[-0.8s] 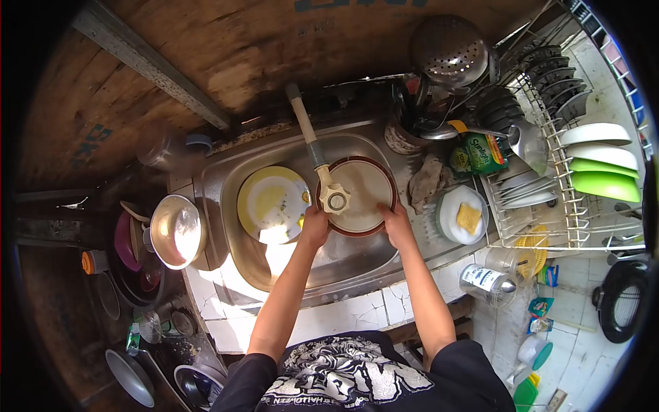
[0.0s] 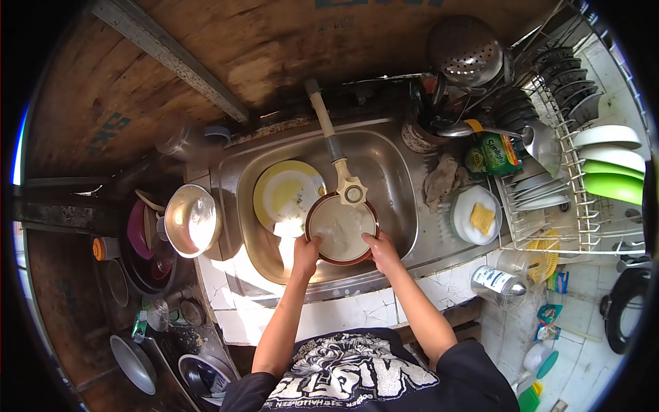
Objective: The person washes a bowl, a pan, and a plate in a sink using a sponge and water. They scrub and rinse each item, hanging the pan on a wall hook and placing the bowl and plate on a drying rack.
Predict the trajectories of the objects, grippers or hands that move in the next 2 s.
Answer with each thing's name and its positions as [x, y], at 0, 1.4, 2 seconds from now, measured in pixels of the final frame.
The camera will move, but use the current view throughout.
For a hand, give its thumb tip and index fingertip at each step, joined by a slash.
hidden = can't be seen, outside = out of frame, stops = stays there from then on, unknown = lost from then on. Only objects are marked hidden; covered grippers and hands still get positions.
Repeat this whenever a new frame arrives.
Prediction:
white plate with brown rim: [342, 229] [369, 231] [380, 195]
left hand: [319, 236]/[323, 234] [346, 239]/[350, 237] [343, 210]/[348, 208]
right hand: [363, 234]/[360, 228] [391, 238]/[387, 233] [401, 206]/[401, 197]

